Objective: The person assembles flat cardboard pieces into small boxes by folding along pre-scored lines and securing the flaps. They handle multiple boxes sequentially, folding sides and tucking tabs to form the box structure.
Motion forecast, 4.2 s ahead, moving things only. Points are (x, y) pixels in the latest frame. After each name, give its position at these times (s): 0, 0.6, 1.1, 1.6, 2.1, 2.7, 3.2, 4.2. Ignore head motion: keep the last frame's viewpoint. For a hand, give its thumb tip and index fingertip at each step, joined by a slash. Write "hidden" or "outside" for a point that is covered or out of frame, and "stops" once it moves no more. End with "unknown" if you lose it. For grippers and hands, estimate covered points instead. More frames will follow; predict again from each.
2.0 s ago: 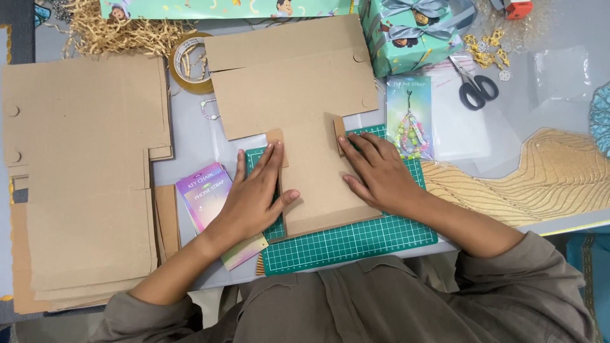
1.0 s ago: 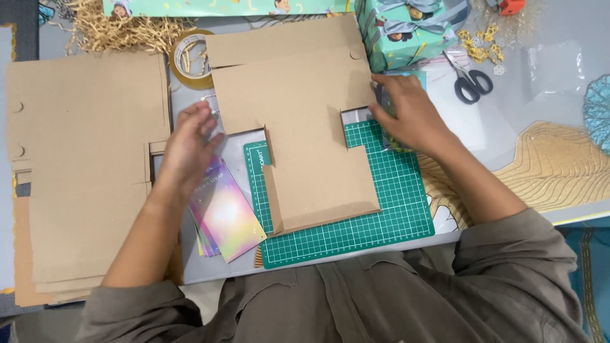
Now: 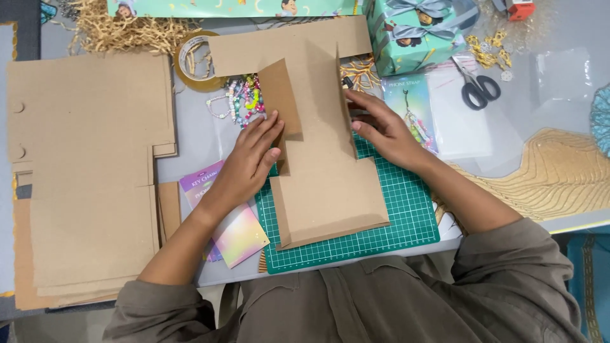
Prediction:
brown cardboard box blank: (313, 129) (311, 122) (306, 121) (307, 126) (272, 102) (215, 127) (293, 133) (306, 136)
left hand: (278, 151)/(286, 124) (274, 117)/(255, 92) (274, 116)/(262, 95) (263, 102)/(259, 114) (217, 120)/(200, 124) (194, 225)/(157, 206) (263, 226)/(300, 223) (243, 186)/(250, 183)
right hand: (352, 124)/(345, 91) (341, 93)/(346, 67) (332, 103)/(339, 92) (335, 85)/(335, 84) (376, 83)/(369, 46) (313, 123)/(300, 113) (268, 80)/(259, 83) (380, 165)/(377, 155)

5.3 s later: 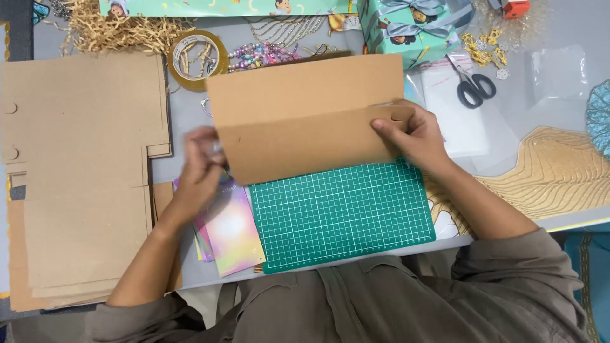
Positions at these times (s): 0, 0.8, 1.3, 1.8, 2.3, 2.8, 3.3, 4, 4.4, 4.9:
brown cardboard box blank: (310, 119) (307, 126) (307, 134) (314, 150) (360, 43) (298, 90) (302, 93) (275, 68) (297, 92) (300, 108)
yellow and black utility knife with metal tool: (333, 84) (333, 84) (333, 84) (333, 84) (333, 84) hidden hidden (358, 113) (478, 80) (468, 87)
left hand: (221, 163)/(216, 132) (313, 224)/(318, 175) (294, 188)/(291, 144) (252, 139)/(227, 100) (161, 102)/(194, 93) (233, 199)/(176, 178) (259, 172)/(264, 165) (225, 155)/(225, 144) (274, 185)/(281, 177) (289, 168)/(291, 151)
right hand: (372, 122)/(376, 118) (317, 203)/(310, 160) (352, 142)/(353, 104) (362, 126)/(371, 115) (475, 32)/(466, 35) (348, 154)/(337, 153) (402, 109)/(373, 101) (385, 129)/(389, 118) (481, 102)/(485, 102) (335, 179)/(322, 166)

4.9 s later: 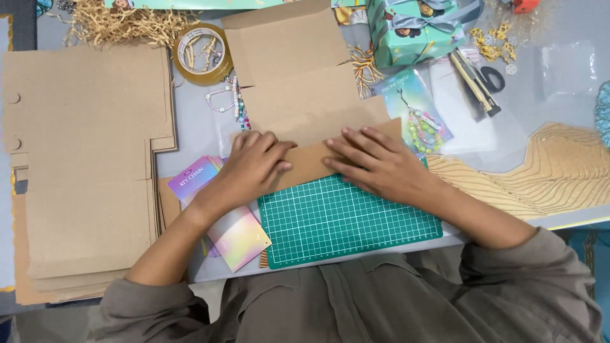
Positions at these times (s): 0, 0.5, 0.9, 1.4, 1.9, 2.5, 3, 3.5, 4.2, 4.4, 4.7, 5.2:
brown cardboard box blank: (303, 103) (303, 102) (306, 103) (308, 101) (309, 100) (307, 118) (308, 116) (308, 116) (306, 121) (308, 120) (313, 122) (325, 123)
left hand: (292, 164)/(293, 147) (319, 205)/(321, 174) (319, 225)/(318, 176) (312, 223)/(317, 176) (314, 205)/(320, 169) (332, 219)/(349, 204) (329, 204)/(340, 198) (328, 205)/(330, 201) (334, 240)/(343, 213) (242, 211)/(239, 187) (260, 238)/(244, 206) (305, 252)/(290, 201)
right hand: (338, 175)/(325, 161) (343, 181)/(328, 168) (338, 190)/(333, 176) (353, 179)/(355, 179) (380, 170)/(384, 134) (377, 186)/(358, 170) (349, 214)/(342, 197) (352, 193)/(350, 189) (373, 242)/(345, 190) (368, 217)/(358, 207) (384, 204)/(378, 200) (396, 182)/(370, 169)

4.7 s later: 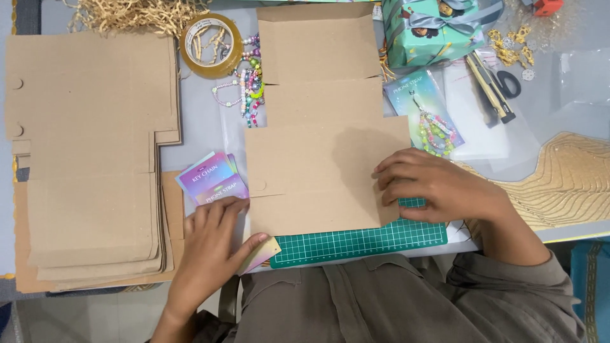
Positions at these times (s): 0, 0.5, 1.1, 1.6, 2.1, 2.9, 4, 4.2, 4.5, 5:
brown cardboard box blank: (324, 122) (337, 125) (350, 110) (335, 105) (324, 106) stops
left hand: (265, 238)/(249, 204) (310, 255)/(297, 202) (311, 215)/(321, 181) (316, 237)/(315, 202) (313, 225)/(310, 192) (319, 241)/(307, 196) (300, 186)/(302, 144) (301, 177)/(300, 139) (289, 148)/(295, 125) (284, 191)/(302, 166)
right hand: (392, 211)/(387, 205) (406, 189)/(381, 175) (337, 209)/(330, 178) (318, 230)/(315, 207) (325, 219)/(320, 197) (323, 219)/(318, 195) (390, 158)/(375, 153) stops

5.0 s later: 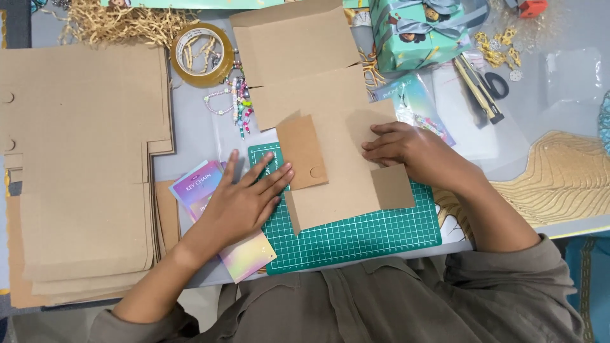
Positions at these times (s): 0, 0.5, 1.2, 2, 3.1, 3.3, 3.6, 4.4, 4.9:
left hand: (278, 198)/(295, 172) (265, 168)/(303, 160) (263, 190)/(268, 183) (273, 186)/(270, 177) (293, 230)/(279, 212) (288, 211)/(278, 190) (297, 209)/(284, 158) (295, 195)/(274, 152) (292, 193)/(269, 152)
right hand: (382, 162)/(369, 158) (394, 184)/(378, 182) (387, 169)/(372, 151) (384, 164)/(367, 150) (401, 187)/(383, 191) (391, 176)/(377, 174) (376, 159)/(373, 146) (346, 188)/(345, 185) (388, 163)/(379, 135)

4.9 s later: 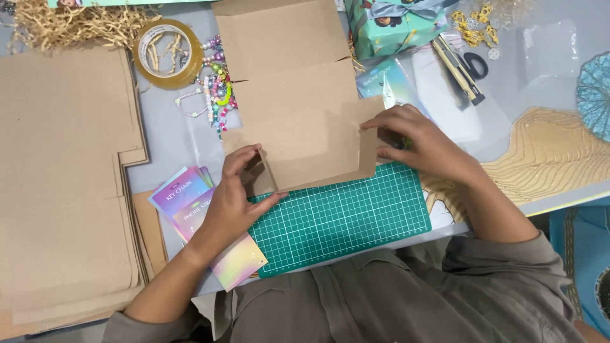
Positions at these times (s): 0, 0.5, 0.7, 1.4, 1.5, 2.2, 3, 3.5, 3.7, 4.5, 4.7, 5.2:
brown cardboard box blank: (297, 107) (298, 104) (297, 104) (298, 104) (298, 103) (301, 106) (307, 110) (323, 137) (322, 147) (304, 107) (300, 109) (300, 110)
left hand: (280, 192)/(252, 152) (280, 196)/(253, 149) (281, 197)/(256, 147) (277, 199)/(262, 149) (278, 199)/(263, 149) (276, 207)/(270, 157) (279, 206)/(265, 157) (277, 206)/(269, 159) (279, 206)/(262, 151) (282, 207)/(269, 161) (284, 207)/(270, 161) (234, 198)/(226, 167)
right hand: (375, 153)/(364, 125) (366, 189)/(354, 118) (365, 181)/(354, 123) (366, 175)/(354, 125) (366, 175)/(354, 125) (382, 138)/(357, 108) (355, 118)/(348, 94) (379, 99)/(372, 88) (364, 97)/(361, 97) (349, 70)/(356, 16) (311, 199)/(300, 185) (300, 208)/(275, 201)

